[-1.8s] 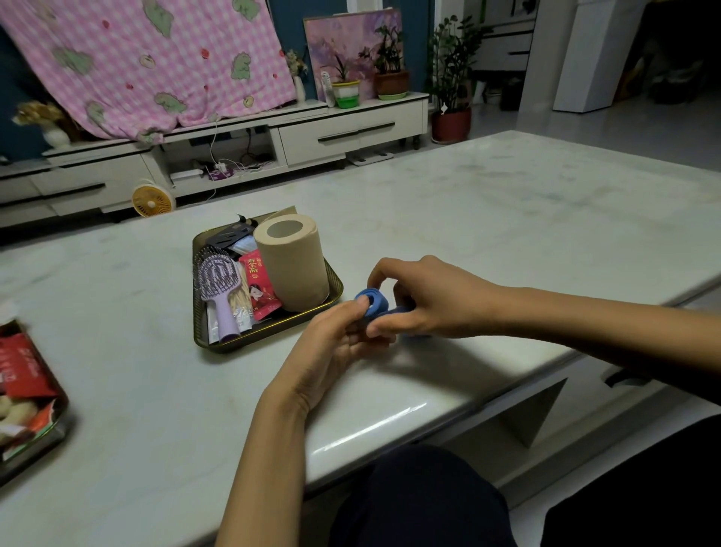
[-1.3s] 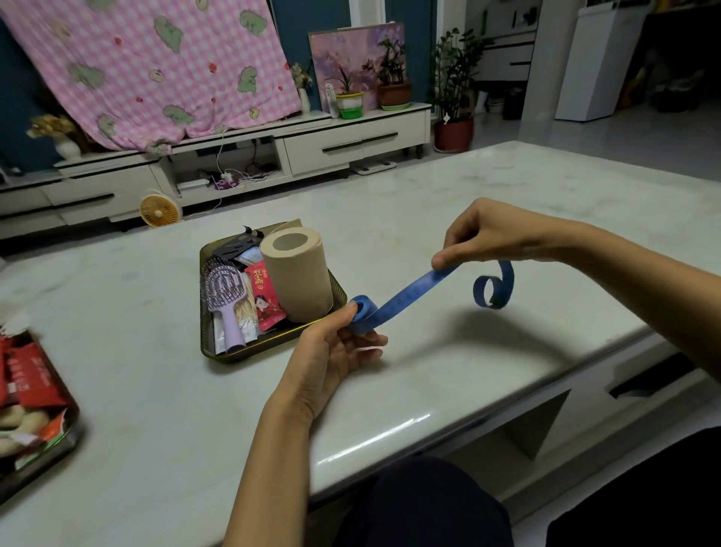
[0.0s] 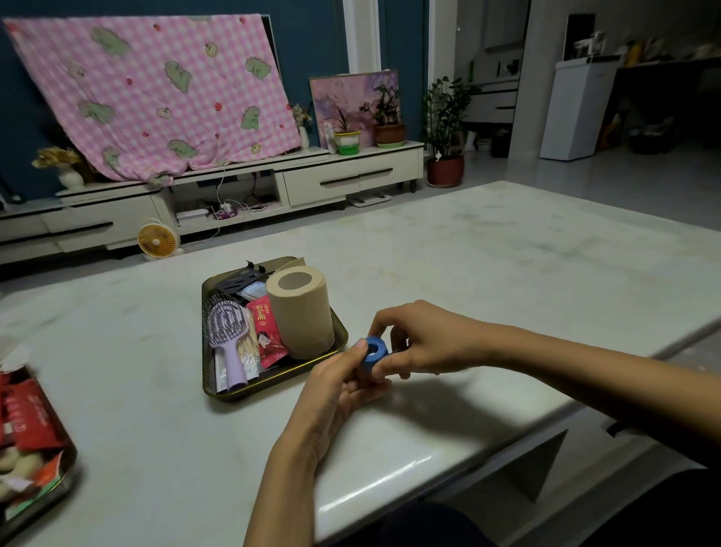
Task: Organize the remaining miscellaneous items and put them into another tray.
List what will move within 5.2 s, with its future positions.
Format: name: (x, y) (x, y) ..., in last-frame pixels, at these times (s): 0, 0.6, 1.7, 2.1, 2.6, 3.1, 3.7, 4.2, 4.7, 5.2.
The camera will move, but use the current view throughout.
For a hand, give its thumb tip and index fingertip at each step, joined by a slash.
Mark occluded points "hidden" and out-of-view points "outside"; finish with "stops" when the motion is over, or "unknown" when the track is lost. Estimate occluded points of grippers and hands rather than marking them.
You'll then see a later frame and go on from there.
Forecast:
blue tape roll: (373, 353) (361, 357) (357, 363) (366, 350) (366, 365) (363, 369) (360, 367) (363, 365) (359, 363) (362, 357)
left hand: (367, 342)/(387, 347) (354, 344)/(372, 348) (366, 360)/(373, 358) (362, 336)/(386, 351) (383, 356)/(383, 369) (369, 353)/(388, 367) (370, 357)/(384, 360) (367, 349)/(384, 352) (365, 347)/(384, 348) (359, 343)/(378, 356)
right hand: (368, 367)/(368, 345) (358, 375)/(345, 353) (358, 374)/(337, 354) (348, 364)/(365, 328) (365, 380)/(354, 356) (358, 388)/(343, 358) (355, 383)/(343, 357) (352, 390)/(346, 352) (353, 391)/(348, 355) (347, 377)/(352, 343)

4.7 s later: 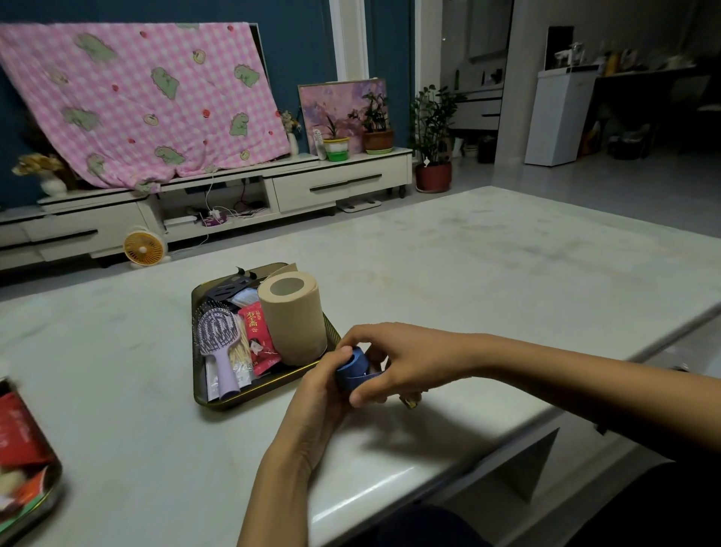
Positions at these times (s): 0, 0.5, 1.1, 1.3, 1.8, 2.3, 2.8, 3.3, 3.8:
blue tape roll: (353, 368) (356, 362) (350, 355) (341, 342) (302, 355) (312, 343) (308, 356) (306, 377) (295, 373)
left hand: (358, 352)/(377, 353) (352, 348)/(371, 361) (362, 343)/(370, 349) (345, 340)/(366, 352) (310, 357)/(317, 374) (312, 322)/(325, 338) (308, 331)/(326, 348) (317, 345)/(335, 376) (305, 340)/(321, 361)
right hand: (347, 396)/(341, 360) (341, 383)/(345, 348) (350, 365)/(340, 343) (337, 352)/(341, 323) (307, 364)/(290, 339) (295, 364)/(301, 323) (289, 375)/(305, 339) (321, 380)/(302, 358) (300, 371)/(293, 341)

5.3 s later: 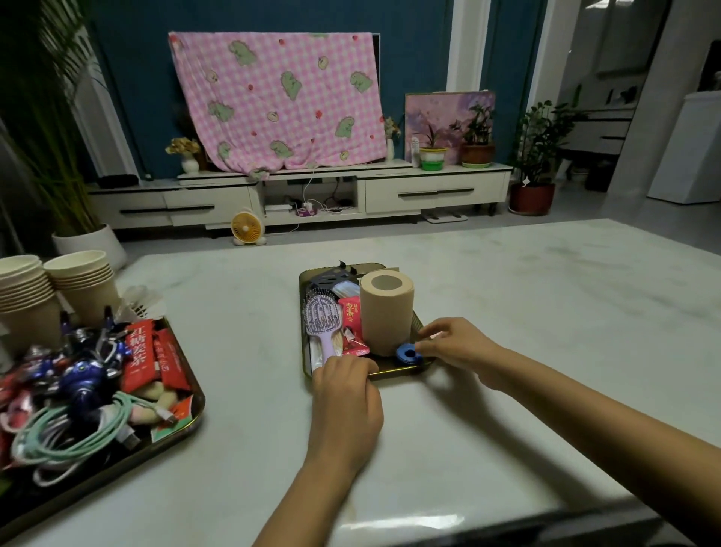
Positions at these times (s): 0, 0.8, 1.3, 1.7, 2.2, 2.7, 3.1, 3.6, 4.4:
blue tape roll: (408, 354) outside stops
tray with hairbrush and paper roll: (358, 323) (382, 311) stops
tray with paper cups, cables and toys: (79, 400) (20, 437) (10, 424) (35, 378) (113, 308) (118, 287) (117, 290) (107, 289) (122, 289)
left hand: (363, 385)/(375, 377) outside outside outside outside/(0, 364) (19, 337)/(35, 342) (25, 336)/(35, 340) outside/(20, 326) (275, 336)/(280, 351)
right hand: (410, 346)/(413, 338) (197, 388)/(191, 405) (193, 373)/(193, 382) (186, 358)/(188, 367) (199, 314)/(201, 321) (208, 294)/(205, 297) (191, 294)/(198, 292) (190, 296)/(191, 299) (310, 354)/(285, 365)

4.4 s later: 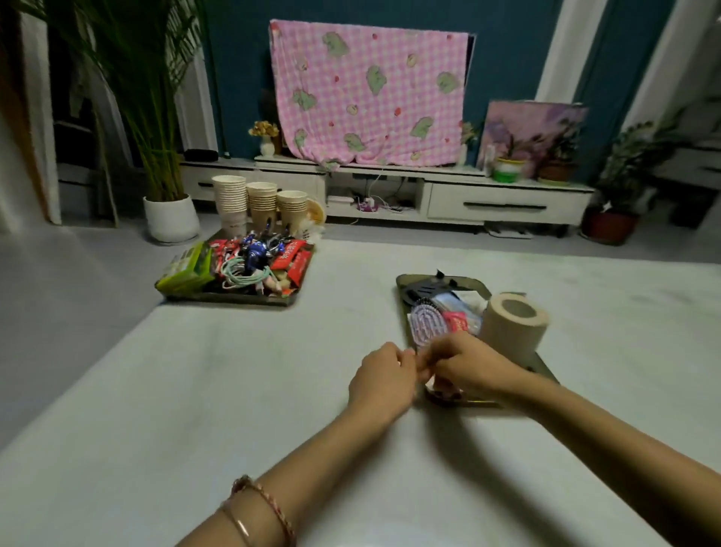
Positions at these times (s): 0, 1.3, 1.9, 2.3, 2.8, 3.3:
tray with hairbrush and paper roll: (467, 327) (354, 374) (221, 377) (195, 368) (191, 366) (185, 367)
left hand: (405, 346)/(401, 360) (276, 452)/(268, 471) (28, 487)/(29, 490) outside outside outside
right hand: (443, 373)/(419, 379) (432, 384)/(418, 392) (261, 396)/(257, 408) (225, 381)/(222, 391) (227, 380)/(220, 389) (217, 377)/(219, 379)

